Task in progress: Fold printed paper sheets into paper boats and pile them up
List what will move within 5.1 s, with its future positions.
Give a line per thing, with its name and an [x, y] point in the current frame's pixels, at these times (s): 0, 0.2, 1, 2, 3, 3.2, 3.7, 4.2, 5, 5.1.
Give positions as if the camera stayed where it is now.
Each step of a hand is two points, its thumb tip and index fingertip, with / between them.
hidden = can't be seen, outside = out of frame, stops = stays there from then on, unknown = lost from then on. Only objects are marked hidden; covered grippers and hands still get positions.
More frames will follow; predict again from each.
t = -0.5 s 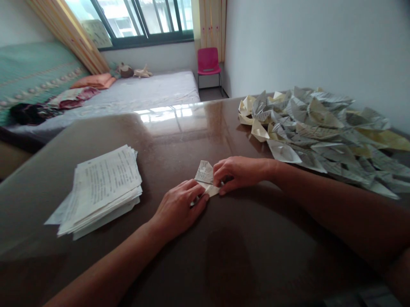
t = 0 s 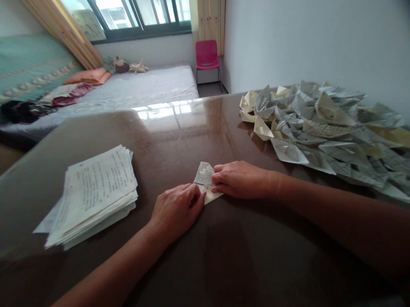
folded printed paper sheet: [206, 182] [206, 182] [206, 180] [209, 183] [209, 186] [206, 186] [215, 190] [209, 191] [205, 188] [205, 187]
left hand: [204, 194]/[193, 204] [204, 193]/[193, 204] [217, 214]/[215, 181] [212, 209]/[216, 185] [194, 197]/[210, 191] [199, 200]/[210, 192] [201, 206]/[209, 199] [196, 199]/[205, 192] [200, 205]/[204, 189] [198, 207]/[203, 190]
right hand: [214, 189]/[220, 189] [214, 190]/[220, 189] [213, 187]/[213, 186] [235, 197]/[234, 200] [214, 183]/[203, 166] [218, 188]/[213, 172] [209, 167]/[202, 166] [217, 180]/[212, 172] [218, 196]/[213, 189] [218, 191]/[215, 190]

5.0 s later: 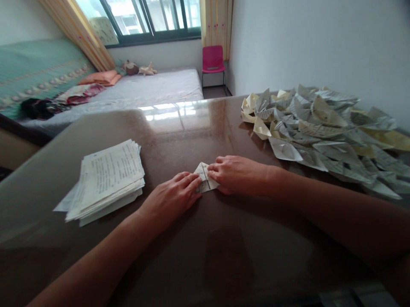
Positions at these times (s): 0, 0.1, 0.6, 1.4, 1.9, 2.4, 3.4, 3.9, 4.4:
folded printed paper sheet: [204, 178] [205, 178] [203, 181] [200, 178] [198, 175] stops
left hand: [200, 193]/[204, 180] [197, 195]/[203, 181] [200, 199]/[203, 177] [197, 193]/[201, 179] [193, 189]/[193, 188] [194, 190]/[198, 186] [197, 190]/[198, 183] [192, 185]/[195, 181] [191, 188]/[192, 188]
right hand: [216, 186]/[212, 180] [217, 181]/[213, 182] [213, 179]/[204, 178] [209, 181]/[200, 178] [209, 188]/[200, 180] [207, 189]/[200, 180] [206, 185]/[205, 183] [208, 179]/[208, 179] [211, 182]/[208, 181]

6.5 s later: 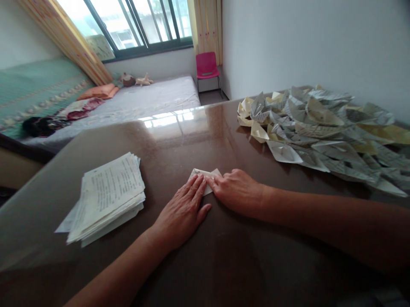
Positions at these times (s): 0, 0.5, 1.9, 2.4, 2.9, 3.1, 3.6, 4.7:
folded printed paper sheet: [206, 181] [202, 184] [194, 172] [201, 178] [202, 175] [203, 175] [205, 176] [207, 175]
left hand: [209, 207]/[206, 181] [191, 199]/[190, 193] [189, 183]/[184, 166] [192, 190]/[196, 189] [188, 180]/[191, 177] [189, 181]/[192, 176] [192, 183]/[202, 170] [194, 193]/[205, 186]

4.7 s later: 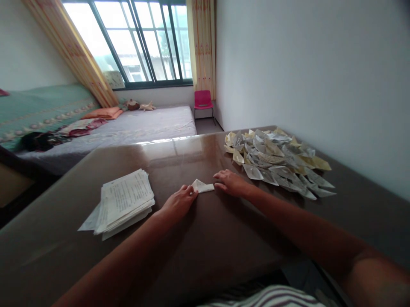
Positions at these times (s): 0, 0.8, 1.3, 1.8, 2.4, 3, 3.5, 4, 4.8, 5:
left hand: [191, 199]/[199, 195] [202, 190]/[201, 190] [201, 190]/[204, 188] [202, 188]/[203, 186] [203, 185]/[204, 186] [201, 186]/[202, 177] [202, 184]/[205, 177] [202, 185]/[204, 170] [201, 184]/[202, 173] [200, 182]/[201, 176]
right hand: [216, 187]/[214, 183] [209, 190]/[208, 181] [212, 174]/[210, 174] [209, 182]/[209, 184] [209, 180]/[209, 182] [208, 179]/[209, 179] [207, 183]/[206, 183] [208, 184]/[206, 181] [208, 182]/[206, 178] [208, 182]/[208, 183]

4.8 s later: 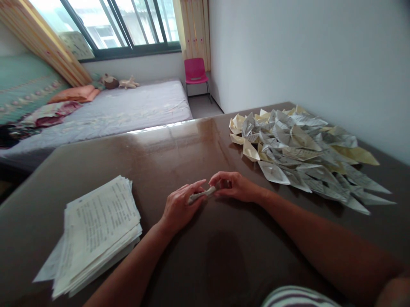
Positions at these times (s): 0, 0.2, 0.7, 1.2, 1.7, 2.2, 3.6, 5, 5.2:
folded printed paper sheet: [202, 194] [201, 193] [203, 197] [208, 203] [198, 204] [198, 206] [196, 212] [197, 202] [200, 206]
left hand: [205, 196]/[205, 182] [203, 194]/[205, 184] [203, 195]/[208, 191] [205, 198]/[210, 192] [202, 195]/[203, 193] [205, 196]/[204, 196] [206, 198]/[207, 200] [198, 193]/[199, 194] [198, 196]/[201, 197]
right hand: [215, 195]/[212, 188] [215, 194]/[215, 195] [215, 184]/[212, 184] [213, 198]/[211, 199] [216, 197]/[209, 193] [214, 199]/[208, 201] [210, 198]/[211, 201] [217, 189]/[213, 184] [215, 197]/[208, 193]

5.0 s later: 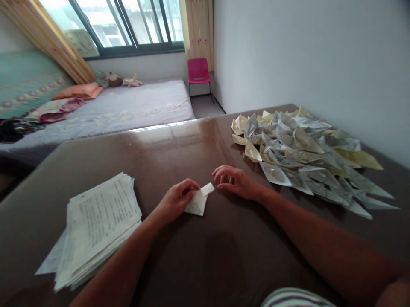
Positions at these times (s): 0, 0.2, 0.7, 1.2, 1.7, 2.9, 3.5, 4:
folded printed paper sheet: [198, 201] [201, 205] [206, 205] [204, 204] [204, 206] [198, 200] [206, 196] [204, 188]
left hand: [199, 192]/[200, 193] [199, 195]/[202, 196] [207, 196]/[206, 197] [203, 192]/[202, 195] [205, 194]/[204, 196] [206, 211]/[211, 201] [200, 197]/[207, 189] [208, 202]/[215, 191]
right hand: [218, 189]/[215, 183] [216, 197]/[209, 192] [216, 188]/[211, 187] [220, 190]/[216, 186] [217, 195]/[213, 195] [222, 195]/[214, 200] [214, 192]/[212, 195] [216, 190]/[217, 192]

